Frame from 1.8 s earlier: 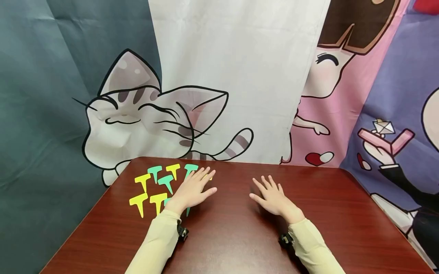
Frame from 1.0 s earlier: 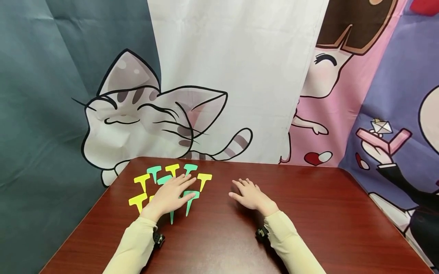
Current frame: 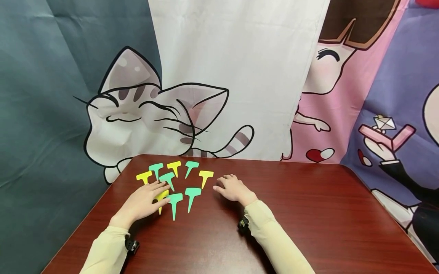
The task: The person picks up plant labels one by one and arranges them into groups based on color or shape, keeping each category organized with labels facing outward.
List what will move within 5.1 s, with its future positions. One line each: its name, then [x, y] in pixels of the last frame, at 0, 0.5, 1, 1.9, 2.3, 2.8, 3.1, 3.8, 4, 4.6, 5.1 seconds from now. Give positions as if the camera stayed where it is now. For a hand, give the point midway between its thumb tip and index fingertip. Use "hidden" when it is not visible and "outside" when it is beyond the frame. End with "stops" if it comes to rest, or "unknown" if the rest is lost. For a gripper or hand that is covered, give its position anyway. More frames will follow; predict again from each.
left hand: [167, 195] [155, 201] [142, 209] [135, 219] stops
right hand: [215, 185] [210, 183] [208, 183] [204, 182] [204, 180] [207, 180] [210, 179] [209, 182] [210, 182] [207, 184] [205, 187]

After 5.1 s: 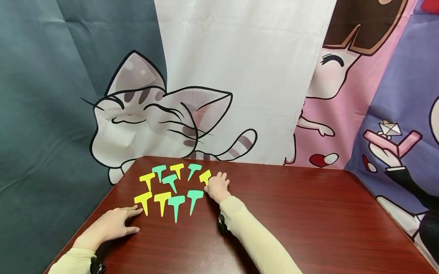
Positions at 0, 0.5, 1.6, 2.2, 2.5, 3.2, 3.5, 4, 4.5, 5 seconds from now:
yellow T-shaped plant label: [206, 178] [207, 179] [218, 178] [236, 178] [243, 178] [254, 178] [259, 179] [266, 180] [276, 181] [285, 184]
right hand: [207, 189] [208, 190] [220, 191] [238, 190] [245, 190] [256, 190] [262, 191] [270, 192] [279, 194] [289, 196]

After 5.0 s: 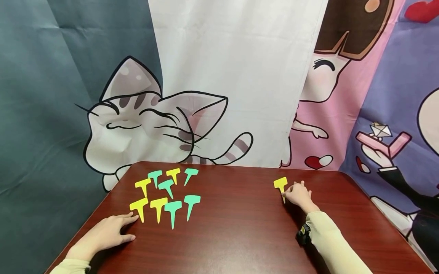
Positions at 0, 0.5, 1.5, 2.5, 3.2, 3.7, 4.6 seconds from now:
yellow T-shaped plant label: [281, 186] [290, 186] [299, 188] stops
right hand: [285, 198] [295, 198] [304, 201] [305, 201] [308, 201] [307, 192] [304, 194]

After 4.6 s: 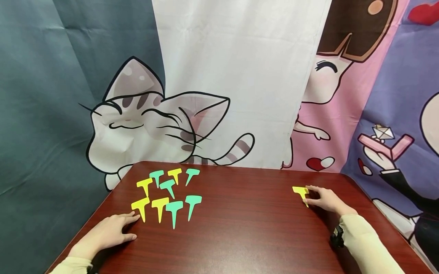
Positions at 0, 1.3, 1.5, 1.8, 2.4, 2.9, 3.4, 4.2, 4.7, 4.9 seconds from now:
left hand: [136, 229] [136, 230] [135, 229] [135, 226] [136, 218] [137, 218] [139, 214] [132, 212] stops

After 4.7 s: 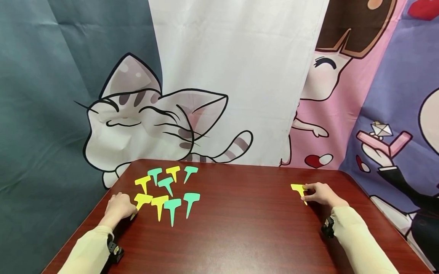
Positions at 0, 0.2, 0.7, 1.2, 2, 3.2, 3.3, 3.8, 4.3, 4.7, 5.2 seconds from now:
yellow T-shaped plant label: [141, 202] [141, 202] [139, 200] [140, 201] [141, 200] [184, 191] [186, 191] [202, 187] [220, 188] [232, 187] [245, 187]
left hand: [129, 212] [129, 210] [129, 212] [129, 215] [133, 214] [177, 205] [179, 203] [197, 199] [214, 199] [224, 197] [240, 195]

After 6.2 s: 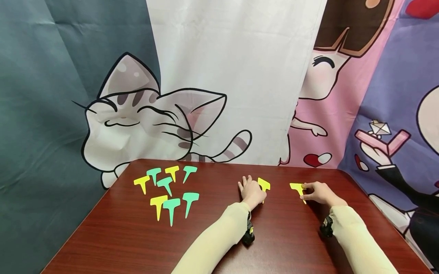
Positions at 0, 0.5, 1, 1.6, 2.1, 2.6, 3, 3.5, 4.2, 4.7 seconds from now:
yellow T-shaped plant label: [264, 187] [268, 186] [275, 187] [282, 188] stops
left hand: [262, 196] [267, 196] [274, 197] [280, 195] [280, 193] [280, 194] [280, 196] [272, 186] [261, 180] [246, 177]

